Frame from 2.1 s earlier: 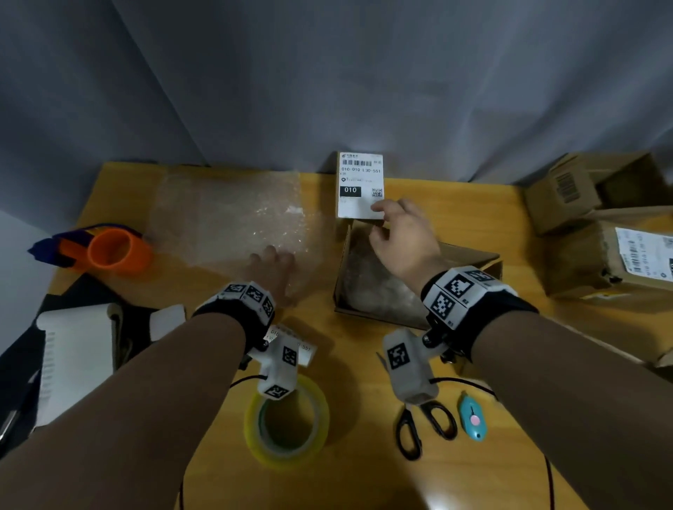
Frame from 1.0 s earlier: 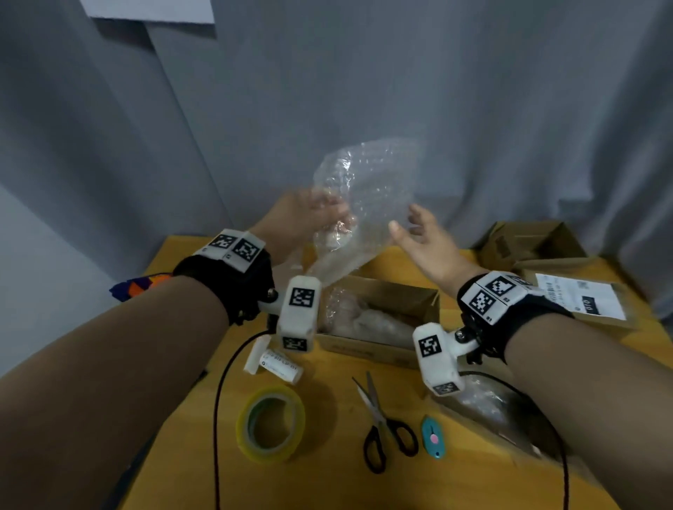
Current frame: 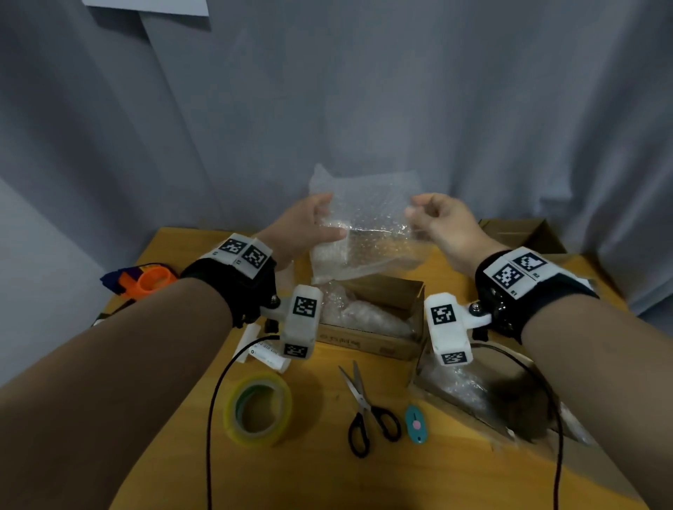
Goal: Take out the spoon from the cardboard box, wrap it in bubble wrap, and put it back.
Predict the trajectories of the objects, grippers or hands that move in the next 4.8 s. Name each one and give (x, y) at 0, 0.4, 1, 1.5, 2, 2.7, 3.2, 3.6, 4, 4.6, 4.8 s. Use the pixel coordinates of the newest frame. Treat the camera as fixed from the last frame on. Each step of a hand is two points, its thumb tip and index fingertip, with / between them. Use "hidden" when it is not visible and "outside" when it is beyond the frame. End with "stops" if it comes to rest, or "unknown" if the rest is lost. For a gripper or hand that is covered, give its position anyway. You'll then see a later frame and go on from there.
clear bubble wrap sheet: (366, 221) (367, 230) (365, 226) (358, 230) (348, 215) (355, 223) (365, 231) (330, 283) (319, 283) (338, 283) (342, 284)
left hand: (347, 230)/(331, 191) (340, 214)/(328, 201) (335, 226)/(332, 234) (323, 205)/(326, 223) (361, 218)/(348, 233) (378, 226)/(355, 222) (345, 241)/(351, 258) (336, 351)/(328, 299) (334, 352)/(317, 297) (339, 354)/(344, 295) (339, 353)/(354, 320)
right hand: (407, 212)/(411, 199) (395, 222)/(403, 228) (415, 210)/(423, 209) (384, 229)/(405, 199) (346, 261)/(361, 213) (375, 238)/(366, 247) (385, 238)/(387, 235) (360, 308)/(341, 297) (344, 295)/(357, 295) (369, 325)/(367, 308) (360, 328)/(362, 327)

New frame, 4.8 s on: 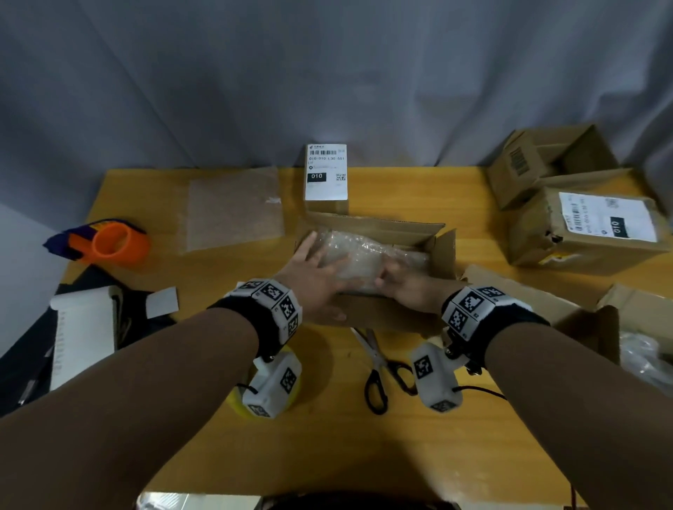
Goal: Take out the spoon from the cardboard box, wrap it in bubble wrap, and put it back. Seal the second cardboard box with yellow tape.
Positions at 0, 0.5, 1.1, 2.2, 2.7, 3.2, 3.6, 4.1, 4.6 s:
clear bubble wrap sheet: (363, 260) (364, 260) (339, 253) stops
long plain cardboard box: (376, 279) (373, 265) (376, 263) (347, 271) (342, 267) (341, 262) (331, 274) (339, 279) (341, 279)
left hand: (349, 314)/(364, 272) (355, 301)/(347, 280) (339, 234)/(309, 242) (321, 277)/(311, 251) (339, 297)/(334, 253) (337, 292)/(331, 248) (306, 291)/(301, 253) (302, 331)/(250, 282) (300, 397)/(284, 328)
right hand: (372, 282)/(373, 279) (370, 276)/(378, 269) (430, 230)/(436, 232) (383, 274)/(399, 215) (370, 274)/(357, 236) (345, 284)/(357, 244) (345, 267)/(352, 224) (377, 292)/(366, 282) (370, 326)/(362, 327)

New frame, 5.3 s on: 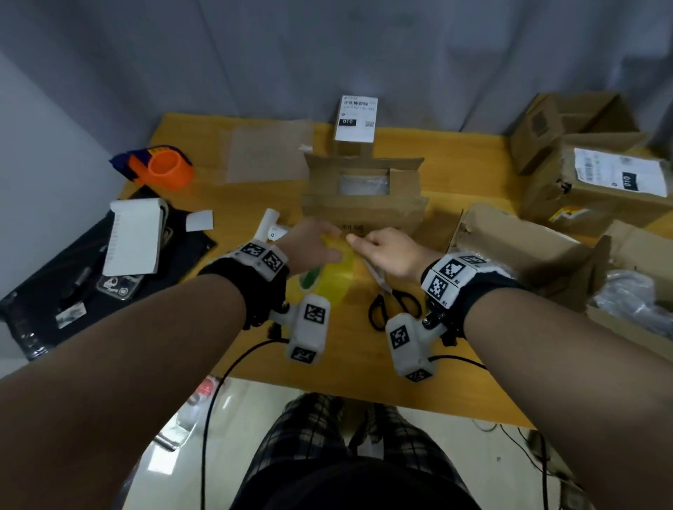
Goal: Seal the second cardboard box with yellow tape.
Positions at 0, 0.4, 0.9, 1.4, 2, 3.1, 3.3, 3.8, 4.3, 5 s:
long plain cardboard box: (364, 195) (364, 195) (364, 195) (364, 195) (358, 190) (339, 187) (332, 180) (336, 173) (336, 173) (331, 183)
yellow tape roll: (329, 271) (360, 162) (358, 101) (368, 116) (391, 149) (344, 160) (339, 160) (344, 152) (367, 148) (352, 160)
left hand: (344, 251)/(342, 232) (353, 119)/(348, 127) (324, 58)/(322, 63) (319, 49)/(320, 62) (336, 210)/(330, 138) (319, 169)/(331, 167) (301, 119)/(323, 158) (321, 156)/(317, 162) (304, 146)/(297, 161) (299, 174)/(292, 188)
right hand: (347, 236)/(368, 263) (347, 152)/(353, 153) (343, 76)/(365, 52) (355, 85)/(365, 98) (389, 115)/(391, 125) (333, 150)/(340, 154) (329, 150)/(339, 155) (337, 145)/(345, 132) (348, 138)/(381, 149) (326, 159)/(336, 159)

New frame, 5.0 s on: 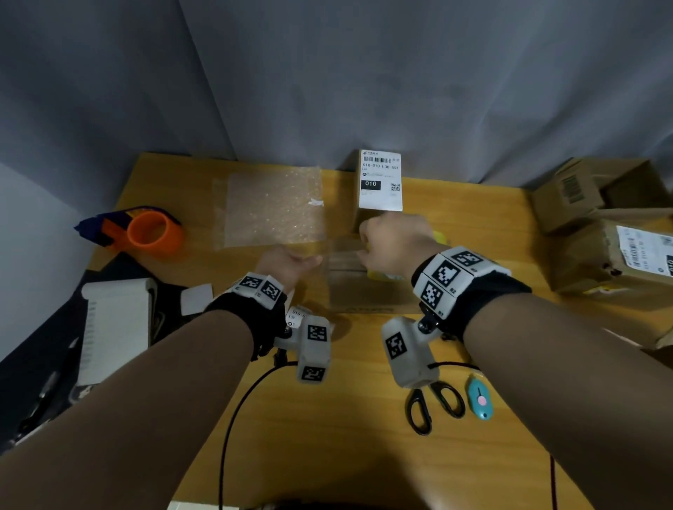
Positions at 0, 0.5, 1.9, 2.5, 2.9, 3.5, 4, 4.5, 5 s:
long plain cardboard box: (373, 284) (371, 284) (404, 287) (407, 276) (407, 282) (380, 280) (375, 274) stops
yellow tape roll: (402, 263) (401, 259) (403, 256) (465, 260) (447, 270) (426, 255) (453, 268) (464, 295) (457, 300)
left hand: (323, 255)/(311, 264) (329, 266)/(304, 284) (373, 314)/(355, 231) (366, 309)/(360, 232) (409, 321)/(390, 243) (362, 308)/(362, 236) (383, 313)/(365, 233) (378, 314)/(367, 236) (395, 316)/(394, 255)
right hand: (359, 245)/(369, 241) (360, 242)/(369, 244) (388, 234)/(405, 239) (430, 236)/(463, 241) (419, 231)/(432, 220) (408, 223)/(419, 233) (422, 238)/(447, 244) (422, 270)/(469, 277) (417, 274)/(463, 278)

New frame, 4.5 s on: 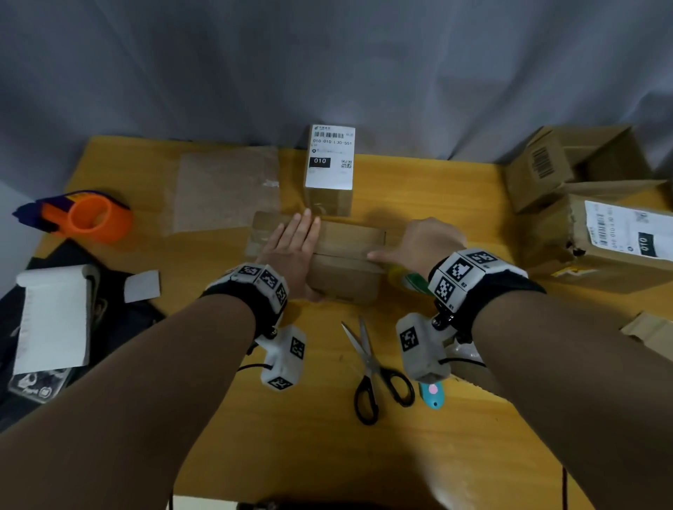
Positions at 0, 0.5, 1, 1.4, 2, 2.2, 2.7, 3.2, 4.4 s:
long plain cardboard box: (319, 258) (317, 257) (315, 261) (295, 269) (308, 262) (311, 265) (311, 260) (309, 267) (368, 278)
yellow tape roll: (410, 279) (406, 283) (402, 285) (381, 322) (324, 383) (322, 398) (316, 411) (315, 398) (265, 364)
left hand: (327, 300)/(315, 217) (342, 301)/(343, 237) (350, 305)/(331, 254) (340, 321)/(295, 260) (293, 337)/(327, 293) (291, 336)/(326, 293) (327, 329)/(334, 277) (310, 325)/(321, 295) (300, 339)/(288, 343)
right hand: (367, 252)/(417, 259) (364, 257)/(414, 260) (367, 256)/(405, 260) (352, 277)/(377, 278) (315, 344)/(333, 344) (316, 357)/(334, 355) (311, 363)/(330, 378) (317, 353)/(331, 366) (304, 321)/(327, 283)

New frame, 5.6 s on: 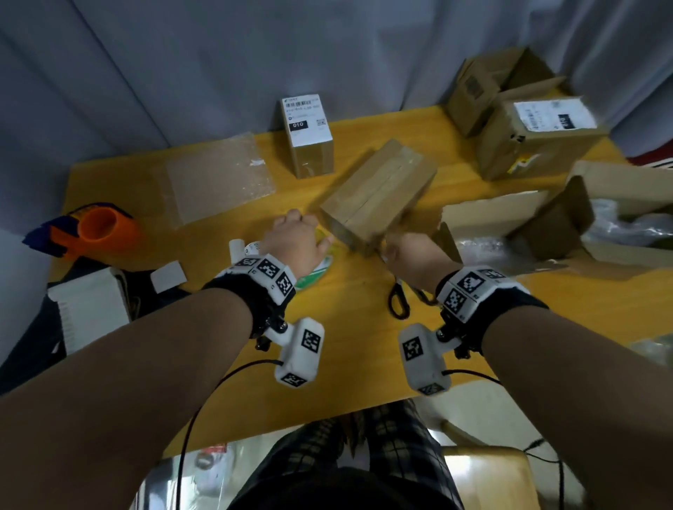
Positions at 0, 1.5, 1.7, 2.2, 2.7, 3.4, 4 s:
yellow tape roll: (310, 273) (313, 250) (309, 254) (313, 252) (295, 271) (286, 268) (289, 268)
black-handled scissors: (400, 289) (363, 248) (365, 248) (363, 251) (364, 268) (350, 275) (350, 275)
left hand: (330, 234)/(312, 221) (329, 229)/(315, 234) (328, 230)/(313, 233) (323, 230)/(313, 238) (307, 238)/(306, 239) (293, 228)/(289, 230) (297, 223)/(295, 226)
right hand: (390, 254)/(390, 258) (350, 256)/(362, 269) (352, 257)/(356, 262) (349, 259)/(355, 265) (364, 292)/(373, 271) (329, 217)/(344, 204) (326, 226)/(347, 187)

